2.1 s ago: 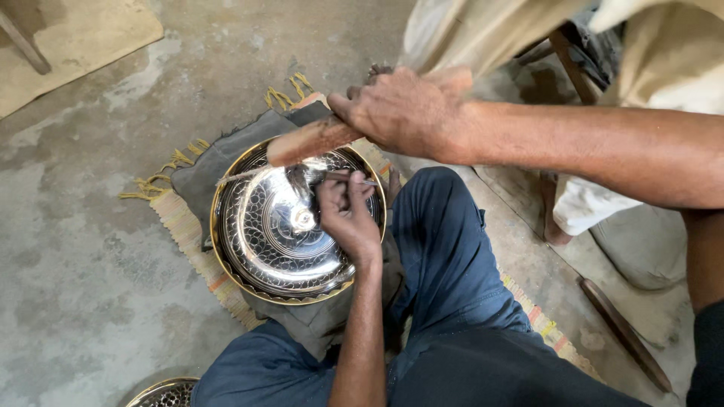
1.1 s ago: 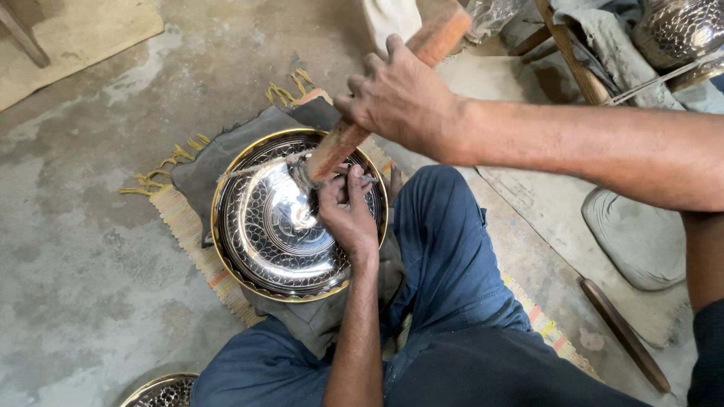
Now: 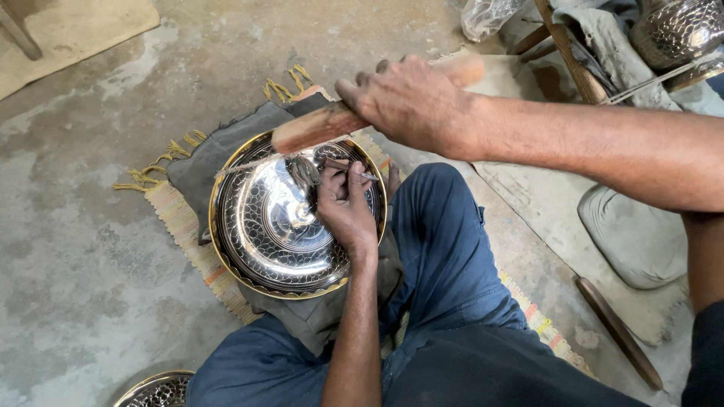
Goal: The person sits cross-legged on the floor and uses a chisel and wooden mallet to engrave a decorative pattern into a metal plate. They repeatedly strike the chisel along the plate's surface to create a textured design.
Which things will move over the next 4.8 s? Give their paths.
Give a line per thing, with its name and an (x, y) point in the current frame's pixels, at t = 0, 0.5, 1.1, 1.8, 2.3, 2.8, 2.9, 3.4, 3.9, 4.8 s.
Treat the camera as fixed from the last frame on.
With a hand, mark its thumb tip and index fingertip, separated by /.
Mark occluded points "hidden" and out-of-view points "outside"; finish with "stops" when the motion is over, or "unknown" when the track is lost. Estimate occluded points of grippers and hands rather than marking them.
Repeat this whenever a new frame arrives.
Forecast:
wooden stick mallet: (379, 105) (408, 103) (453, 131) (455, 128) (451, 124) (461, 121) (453, 117) (459, 124) (450, 121) (436, 109)
thin metal chisel: (351, 170) (365, 158) (367, 159) (365, 165) (370, 162) (368, 165) (368, 161) (368, 166) (367, 161) (360, 168)
left hand: (358, 166)/(346, 161) (376, 167)/(369, 156) (378, 171)/(372, 155) (378, 172)/(372, 159) (380, 170)/(374, 156) (379, 170)/(373, 157) (378, 170)/(372, 159) (379, 171)/(375, 157) (378, 171)/(372, 157) (368, 170)/(361, 160)
right hand: (379, 115)/(361, 90) (415, 124)/(413, 94) (453, 145)/(445, 117) (450, 135)/(442, 114) (446, 135)/(448, 113) (451, 123)/(447, 108) (447, 131)/(447, 106) (452, 124)/(446, 108) (444, 133)/(443, 111) (420, 113)/(413, 96)

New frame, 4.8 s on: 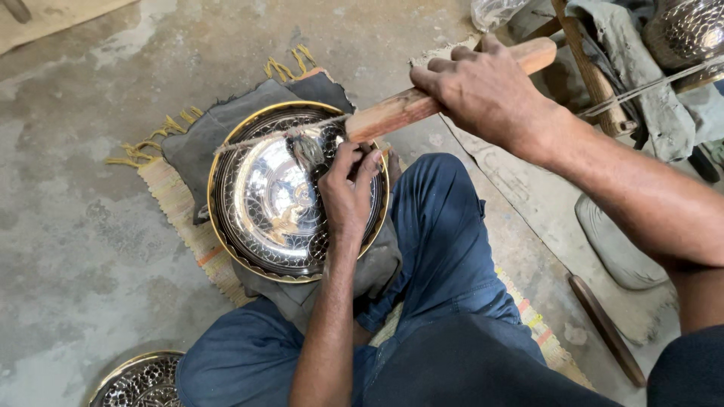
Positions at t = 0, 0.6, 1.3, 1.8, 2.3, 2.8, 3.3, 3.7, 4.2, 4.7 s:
wooden stick mallet: (450, 90) (435, 87) (406, 83) (417, 87) (411, 85) (392, 85) (415, 89) (415, 96) (461, 124) (472, 146)
thin metal chisel: (366, 149) (363, 153) (362, 159) (363, 163) (360, 163) (357, 162) (360, 166) (360, 164) (385, 157) (385, 164)
left hand: (375, 152)/(368, 142) (373, 156)/(364, 138) (369, 156)/(362, 146) (368, 158)/(359, 149) (367, 160)/(358, 150) (366, 160)/(356, 151) (366, 161)/(357, 154) (368, 161)/(358, 154) (392, 170)/(386, 162) (394, 169)/(391, 156)
right hand: (433, 94)/(428, 75) (417, 96)/(408, 75) (399, 99)/(387, 79) (393, 95)/(377, 78) (381, 97)/(371, 81) (384, 99)/(369, 81) (394, 102)/(375, 85) (400, 102)/(390, 88) (456, 138)/(463, 115) (471, 150)/(472, 129)

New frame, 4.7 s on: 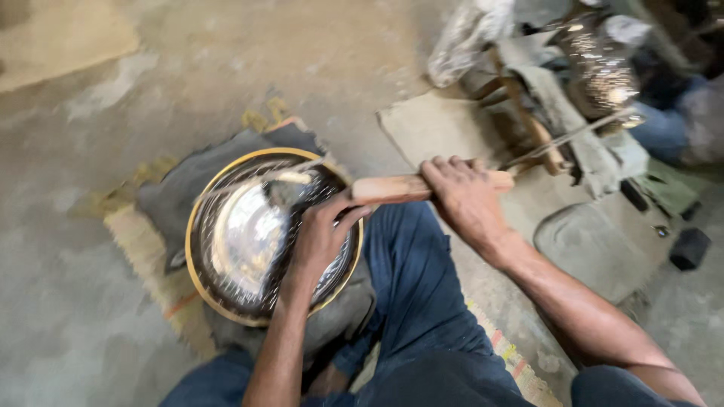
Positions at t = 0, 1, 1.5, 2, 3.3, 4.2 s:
wooden stick mallet: (432, 187) (442, 188) (435, 180) (430, 177) (407, 163) (382, 160)
thin metal chisel: (358, 203) (362, 204) (359, 200) (357, 202) (348, 206) (342, 212)
left hand: (365, 207)/(362, 196) (376, 205)/(371, 195) (370, 205)/(366, 191) (367, 202)/(362, 191) (360, 204)/(349, 191) (355, 208)/(342, 197)
right hand: (432, 190)/(431, 172) (436, 191)/(437, 175) (432, 194)/(429, 168) (430, 183)/(431, 171) (389, 167)/(381, 149) (380, 171)/(370, 148)

